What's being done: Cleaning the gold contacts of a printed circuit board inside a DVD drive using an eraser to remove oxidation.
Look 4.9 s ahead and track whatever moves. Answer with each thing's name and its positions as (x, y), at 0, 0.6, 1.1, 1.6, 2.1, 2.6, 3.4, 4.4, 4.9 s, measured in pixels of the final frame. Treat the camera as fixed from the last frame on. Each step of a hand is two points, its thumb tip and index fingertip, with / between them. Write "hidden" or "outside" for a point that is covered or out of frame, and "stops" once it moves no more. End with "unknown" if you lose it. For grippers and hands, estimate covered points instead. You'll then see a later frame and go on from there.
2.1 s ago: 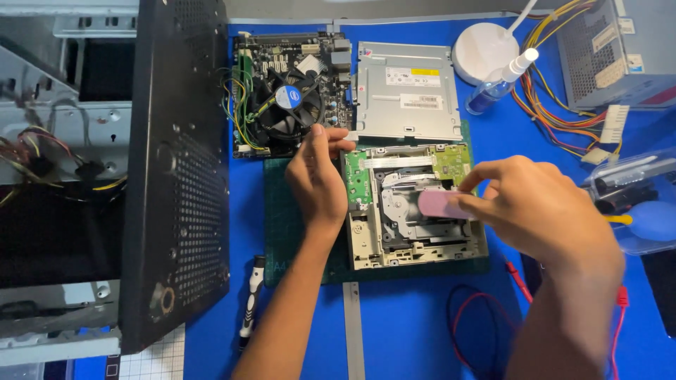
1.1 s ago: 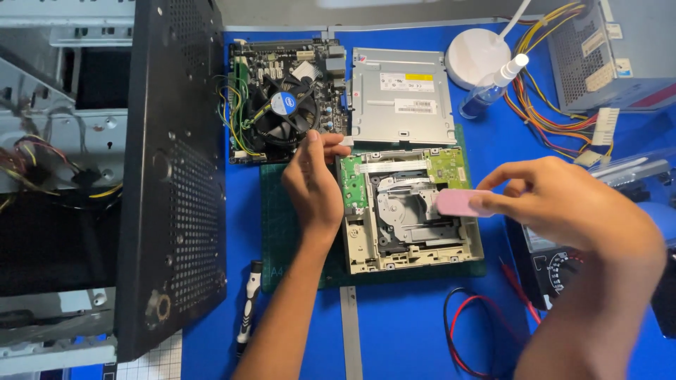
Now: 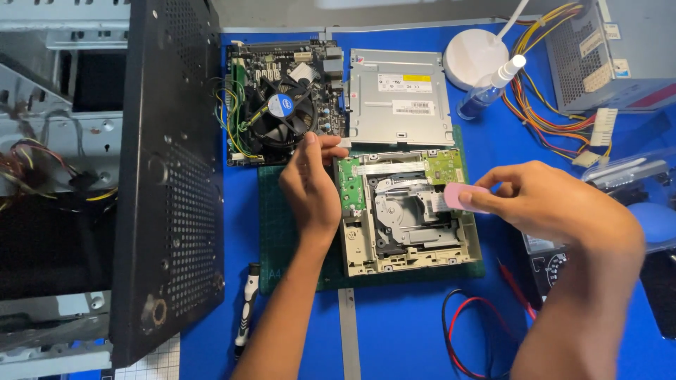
pink eraser-like cleaning tool: (464, 198) (463, 188) (461, 155) (449, 154) (433, 158) (438, 155) (437, 158) (442, 167) (438, 164)
right hand: (459, 191)/(477, 209) (448, 180)/(472, 211) (455, 146)/(473, 165) (447, 150)/(464, 169) (433, 153)/(449, 166) (438, 151)/(455, 164) (436, 152)/(454, 169) (436, 159)/(459, 172) (425, 156)/(461, 177)

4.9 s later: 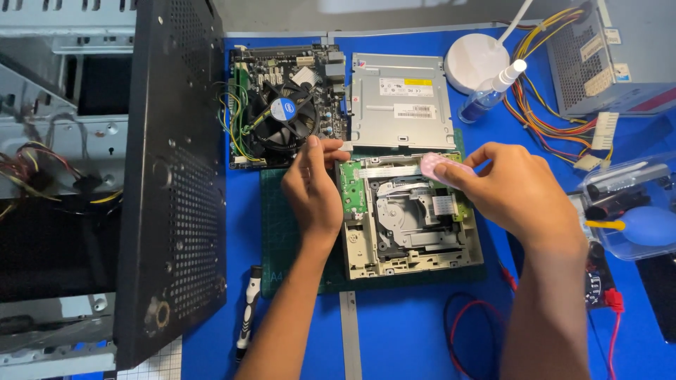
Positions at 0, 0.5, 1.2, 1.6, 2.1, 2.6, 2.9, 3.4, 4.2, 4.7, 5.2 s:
right hand: (427, 161)/(463, 182) (432, 160)/(462, 179) (435, 171)/(464, 187) (440, 166)/(465, 180) (435, 171)/(465, 186) (430, 160)/(460, 180) (432, 161)/(461, 179) (433, 163)/(458, 180) (428, 165)/(457, 183) (436, 158)/(461, 178) (437, 155)/(466, 175)

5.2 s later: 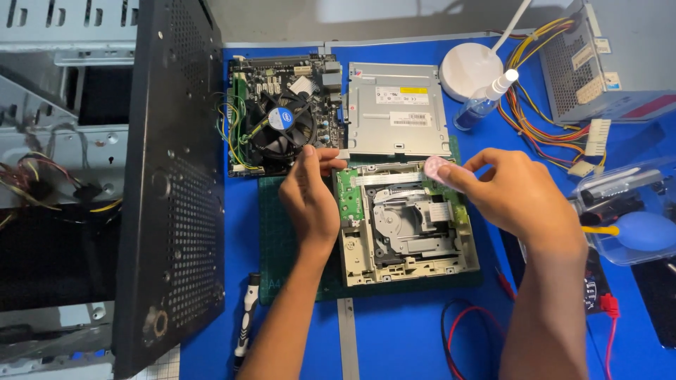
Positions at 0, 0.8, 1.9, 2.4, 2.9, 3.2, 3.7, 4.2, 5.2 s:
pink eraser-like cleaning tool: (444, 172) (445, 172) (447, 176) (450, 173) (453, 170) (454, 169) (455, 164) (465, 163) (438, 173)
right hand: (433, 162)/(462, 182) (430, 164)/(461, 180) (440, 171)/(462, 183) (450, 170)/(466, 180) (448, 161)/(473, 181) (453, 164)/(471, 179) (453, 159)/(473, 179) (457, 156)/(481, 180) (431, 167)/(454, 184)

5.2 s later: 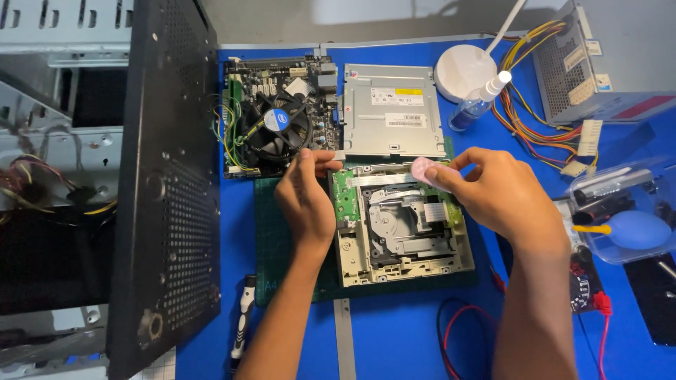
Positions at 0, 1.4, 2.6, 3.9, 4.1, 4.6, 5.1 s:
pink eraser-like cleaning tool: (431, 173) (440, 181) (456, 170) (434, 176) (434, 176) (451, 184) (450, 183)
right hand: (424, 168)/(448, 184) (437, 175)/(458, 181) (456, 166)/(472, 178) (431, 172)/(450, 179) (431, 172)/(450, 179) (444, 178)/(466, 187) (441, 177)/(464, 185)

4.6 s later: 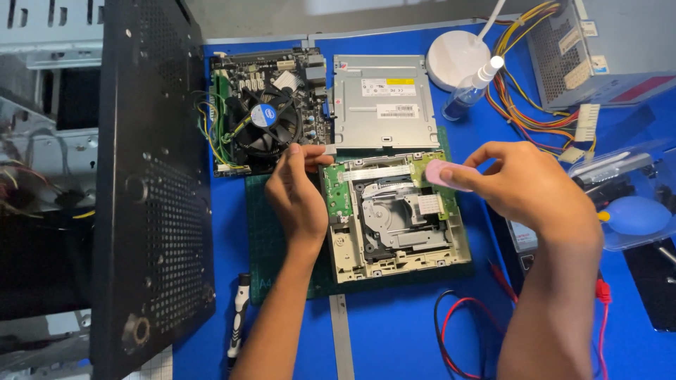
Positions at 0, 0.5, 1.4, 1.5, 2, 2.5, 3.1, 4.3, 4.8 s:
pink eraser-like cleaning tool: (447, 175) (446, 174) (429, 165) (425, 166) (424, 172) (428, 171) (429, 164) (445, 159) (441, 163)
right hand: (439, 169)/(463, 178) (436, 169)/(461, 176) (425, 162)/(447, 168) (421, 163)/(443, 170) (417, 168)/(441, 179) (422, 168)/(444, 175) (424, 159)/(449, 168) (435, 149)/(466, 172) (435, 155)/(459, 171)

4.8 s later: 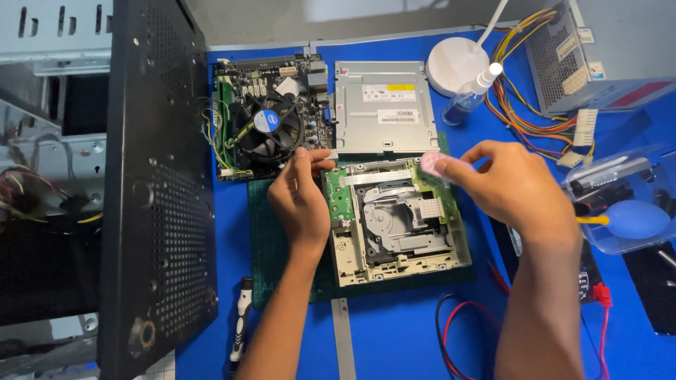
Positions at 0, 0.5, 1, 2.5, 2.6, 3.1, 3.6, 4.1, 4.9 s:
pink eraser-like cleaning tool: (440, 167) (424, 171) (427, 174) (435, 185) (442, 175) (441, 170) (451, 160) (448, 164) (446, 175)
right hand: (434, 159)/(458, 174) (418, 167)/(442, 182) (420, 170)/(444, 181) (423, 177)/(450, 190) (432, 168)/(457, 177) (438, 166)/(456, 176) (440, 151)/(468, 172) (448, 158)/(465, 170) (440, 170)/(460, 178)

